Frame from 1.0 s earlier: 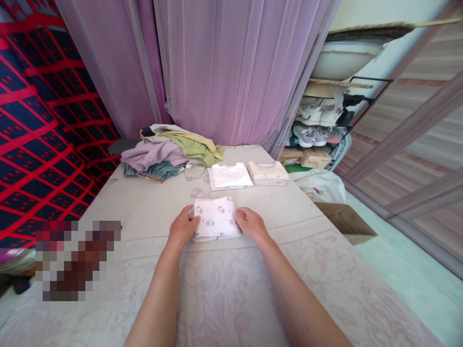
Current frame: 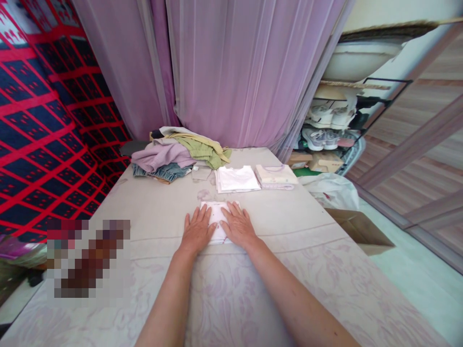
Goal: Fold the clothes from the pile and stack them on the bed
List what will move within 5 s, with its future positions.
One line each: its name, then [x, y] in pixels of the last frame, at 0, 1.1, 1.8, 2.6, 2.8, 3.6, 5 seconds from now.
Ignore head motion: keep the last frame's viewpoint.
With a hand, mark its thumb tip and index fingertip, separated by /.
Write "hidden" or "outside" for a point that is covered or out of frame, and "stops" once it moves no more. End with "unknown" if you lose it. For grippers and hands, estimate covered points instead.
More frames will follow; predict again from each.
white floral-print garment: [217, 221] [221, 221] [221, 221] [219, 221] [221, 220] [234, 227] [235, 226]
left hand: [214, 224]/[211, 209] [204, 220]/[200, 215] [205, 236]/[204, 224] [208, 221]/[205, 209] [199, 222]/[195, 221] [218, 231]/[214, 222] [226, 218]/[225, 222]
right hand: [221, 222]/[220, 210] [239, 240]/[232, 228] [243, 240]/[238, 234] [232, 221]/[231, 211] [238, 217]/[245, 208] [254, 220]/[247, 210] [282, 209]/[274, 207]

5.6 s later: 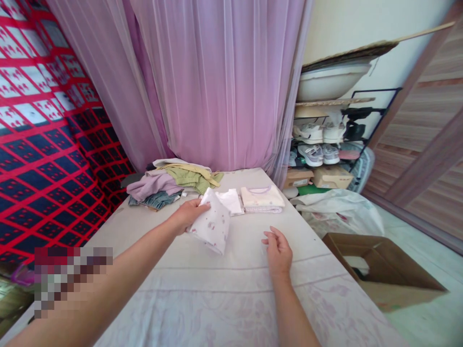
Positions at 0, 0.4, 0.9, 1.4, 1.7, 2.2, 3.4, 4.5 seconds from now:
white floral-print garment: [213, 222] [256, 175] [260, 192] stops
left hand: [213, 205]/[211, 208] [247, 169]/[248, 171] [251, 187]/[250, 188] [249, 189]/[242, 180] [270, 199]/[271, 190] [269, 200]/[276, 194] [194, 244]/[199, 233] [178, 252]/[185, 245]
right hand: [270, 234]/[269, 229] [270, 233]/[268, 229] [267, 234]/[264, 230] [266, 235]/[262, 230] [266, 234]/[261, 230] [266, 236]/[261, 231] [264, 235]/[262, 233] [256, 244]/[251, 241]

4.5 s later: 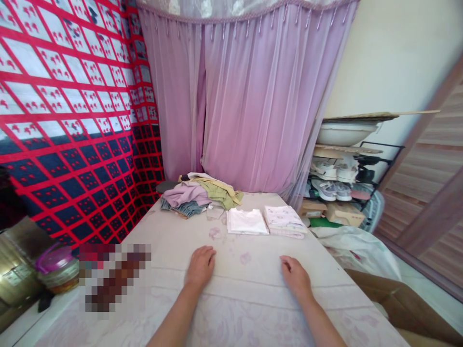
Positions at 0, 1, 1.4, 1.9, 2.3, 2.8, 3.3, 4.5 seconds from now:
yellow sleeveless top: [215, 182] [215, 182] [215, 182] [215, 182] [217, 183] [213, 177] [206, 208] [211, 228]
white and navy garment: [196, 175] [196, 175] [196, 175] [196, 175] [196, 175] [196, 175] [196, 175] [216, 186]
left hand: [212, 259]/[216, 254] [211, 261]/[217, 254] [211, 249]/[214, 243] [214, 198]/[216, 189] [221, 194]/[219, 189] [208, 158]/[209, 162] [218, 199]/[216, 206] [210, 183]/[210, 181]
right hand: [285, 264]/[279, 260] [268, 245]/[266, 244] [282, 246]/[281, 243] [281, 246]/[280, 244] [280, 246]/[278, 244] [278, 246]/[276, 244] stops

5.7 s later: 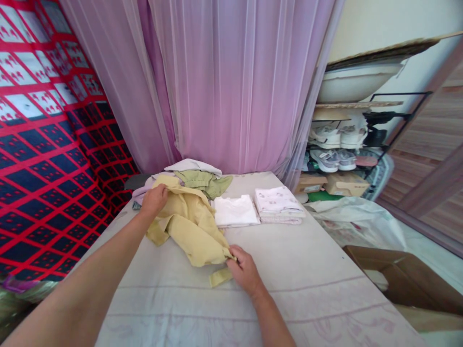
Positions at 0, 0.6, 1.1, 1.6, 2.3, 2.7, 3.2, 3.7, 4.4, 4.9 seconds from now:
yellow sleeveless top: [188, 225] [224, 251] [225, 250] [220, 254] [211, 296] [210, 277] [216, 281] [205, 282] [214, 279] [216, 290]
left hand: [165, 190]/[166, 190] [174, 210]/[179, 197] [170, 258]/[161, 253] [157, 269]/[156, 267] [176, 242]/[178, 244] [189, 204]/[185, 190] [166, 251]/[163, 240] [159, 263]/[156, 247] outside unknown
right hand: [231, 261]/[226, 264] [297, 266]/[287, 244] [274, 271]/[274, 266] [284, 272]/[281, 280] [254, 231]/[254, 223] [255, 216]/[256, 207] [267, 247]/[269, 241] [260, 264]/[255, 263] [280, 337]/[272, 332] outside

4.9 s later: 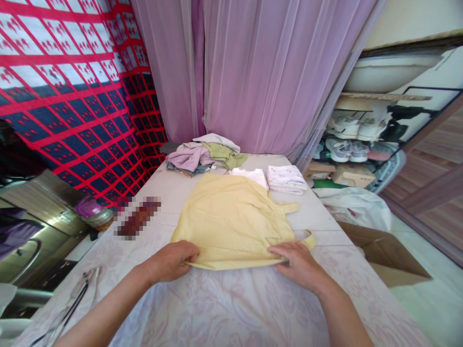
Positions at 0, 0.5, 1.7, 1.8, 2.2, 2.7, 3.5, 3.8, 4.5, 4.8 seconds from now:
yellow sleeveless top: [233, 222] [233, 226] [227, 233] [227, 232] [230, 214] [235, 131] [232, 197] [230, 209] [231, 210] [232, 206]
right hand: [282, 265]/[270, 258] [281, 275]/[273, 270] [277, 270]/[270, 263] [274, 270]/[268, 262] [267, 241]/[258, 233] unknown

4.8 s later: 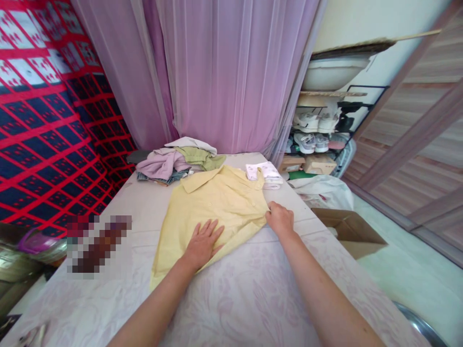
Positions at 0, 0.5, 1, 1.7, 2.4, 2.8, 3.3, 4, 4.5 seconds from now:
left hand: [225, 247]/[223, 229] [220, 254]/[220, 234] [161, 284]/[170, 262] [167, 235]/[168, 237] [168, 235]/[163, 236] [196, 249]/[197, 233] unknown
right hand: [269, 213]/[267, 209] [253, 245]/[252, 243] [264, 244]/[259, 244] [260, 232]/[259, 234] [257, 228]/[259, 229] [231, 251]/[223, 239] [250, 251]/[246, 234] [248, 250]/[247, 234] [247, 249]/[246, 232]

